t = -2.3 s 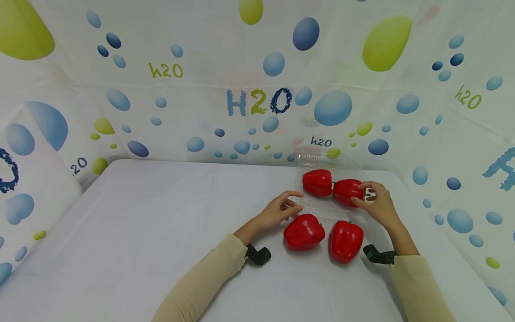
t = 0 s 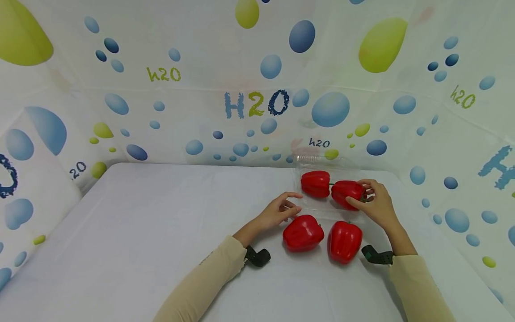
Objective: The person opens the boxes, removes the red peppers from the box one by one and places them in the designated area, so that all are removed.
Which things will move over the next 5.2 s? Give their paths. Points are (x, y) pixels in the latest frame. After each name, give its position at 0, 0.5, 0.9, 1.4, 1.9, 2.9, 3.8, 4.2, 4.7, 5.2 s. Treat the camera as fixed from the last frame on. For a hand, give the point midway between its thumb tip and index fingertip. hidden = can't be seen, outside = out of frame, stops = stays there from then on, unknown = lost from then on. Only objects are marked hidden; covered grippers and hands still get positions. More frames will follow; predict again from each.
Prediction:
red bell pepper: (348, 195) (349, 192) (348, 191) (347, 189) (343, 189) (333, 191) (321, 195) (317, 198) (308, 204) (303, 210)
right hand: (348, 191) (349, 188) (348, 186) (347, 185) (344, 185) (336, 187) (325, 192) (321, 195) (312, 203) (306, 209)

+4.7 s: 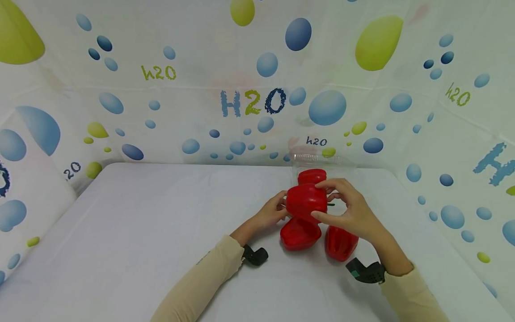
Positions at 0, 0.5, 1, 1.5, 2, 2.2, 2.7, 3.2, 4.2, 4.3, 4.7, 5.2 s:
red bell pepper: (307, 203) (301, 209) (296, 216) (291, 223) (285, 234) (284, 238) (278, 249) (276, 256) (273, 271) stops
right hand: (310, 201) (305, 208) (299, 214) (294, 222) (288, 232) (286, 236) (279, 245) (277, 252) (272, 266) stops

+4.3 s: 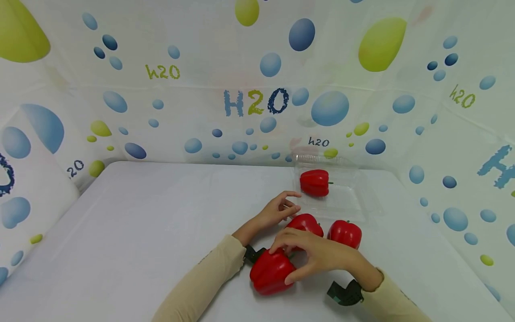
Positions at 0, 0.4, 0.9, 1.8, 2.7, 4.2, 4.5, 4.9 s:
right hand: (273, 267) (275, 268) (276, 266) (281, 257) (294, 238) (316, 214) (320, 209) (326, 201)

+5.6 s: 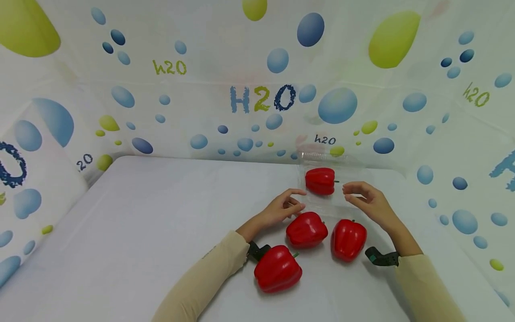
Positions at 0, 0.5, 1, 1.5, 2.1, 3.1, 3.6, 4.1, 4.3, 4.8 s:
red bell pepper: (319, 181) (319, 181) (319, 181) (319, 181) (319, 181) (322, 182) (323, 184) (326, 183) (328, 183) (332, 182)
right hand: (338, 192) (334, 185) (333, 183) (330, 181) (326, 177) (327, 182) (327, 184) (331, 183) (333, 182) (336, 182)

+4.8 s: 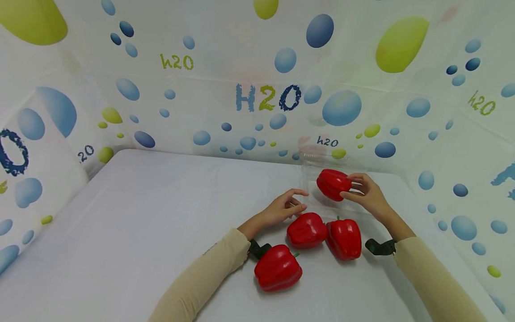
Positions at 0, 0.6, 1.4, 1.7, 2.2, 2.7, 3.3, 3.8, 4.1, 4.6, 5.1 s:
red bell pepper: (334, 184) (336, 185) (336, 188) (335, 189) (334, 190) (333, 193) (333, 197) (333, 202) (332, 205) (332, 213) (332, 217)
right hand: (338, 184) (342, 186) (343, 190) (342, 191) (342, 192) (340, 195) (342, 200) (341, 204) (342, 208) (342, 214) (343, 219)

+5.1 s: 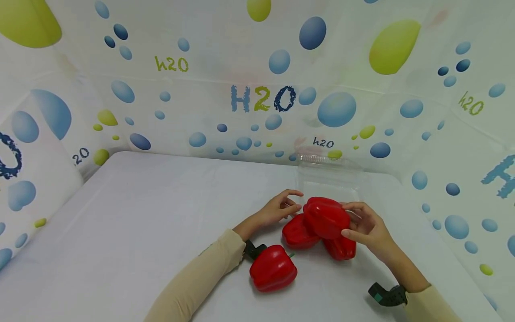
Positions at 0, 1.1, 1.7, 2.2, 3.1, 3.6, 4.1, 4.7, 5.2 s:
red bell pepper: (327, 217) (327, 227) (326, 237) (324, 248) (322, 262) (322, 266) (319, 278) stops
right hand: (337, 219) (337, 230) (336, 237) (334, 246) (333, 259) (333, 264) (331, 276) stops

